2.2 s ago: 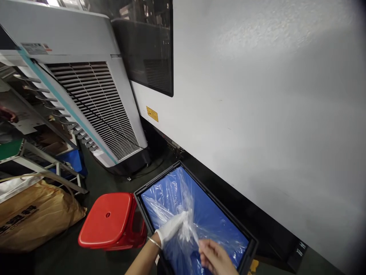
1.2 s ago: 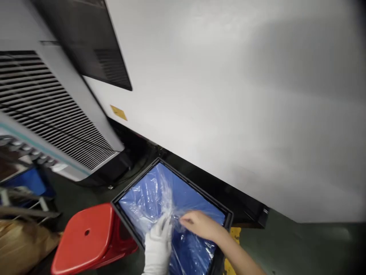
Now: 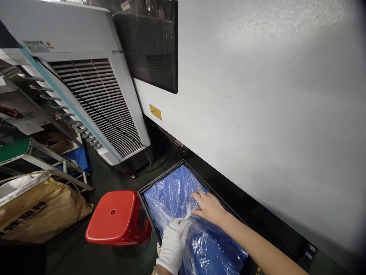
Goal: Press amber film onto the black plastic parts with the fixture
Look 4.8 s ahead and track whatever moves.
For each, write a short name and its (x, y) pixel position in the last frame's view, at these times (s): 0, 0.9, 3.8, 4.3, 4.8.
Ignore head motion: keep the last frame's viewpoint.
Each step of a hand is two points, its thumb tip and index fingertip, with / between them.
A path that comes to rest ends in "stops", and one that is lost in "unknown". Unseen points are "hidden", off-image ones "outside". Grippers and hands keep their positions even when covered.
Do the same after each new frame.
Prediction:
left hand: (185, 224)/(188, 222) (193, 225)/(192, 219) (186, 227)/(186, 221) unknown
right hand: (193, 211)/(190, 202) (194, 205)/(195, 201) (185, 194)/(186, 201) (192, 206)/(191, 204) (187, 207)/(186, 211)

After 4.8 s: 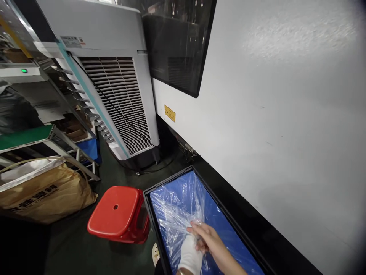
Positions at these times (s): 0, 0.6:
clear plastic liner bag: (192, 223) (196, 233)
left hand: (213, 231)/(212, 234) (199, 234)/(198, 235)
right hand: (195, 220)/(192, 223) (211, 241)/(210, 239)

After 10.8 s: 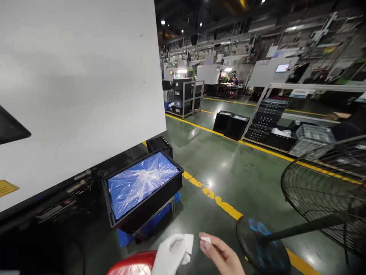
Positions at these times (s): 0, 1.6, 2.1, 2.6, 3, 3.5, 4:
small white paper label: (188, 244) (188, 157) (157, 174) (111, 200) (100, 209) hidden hidden
right hand: (207, 243)/(200, 236) (188, 154)/(187, 159) unknown

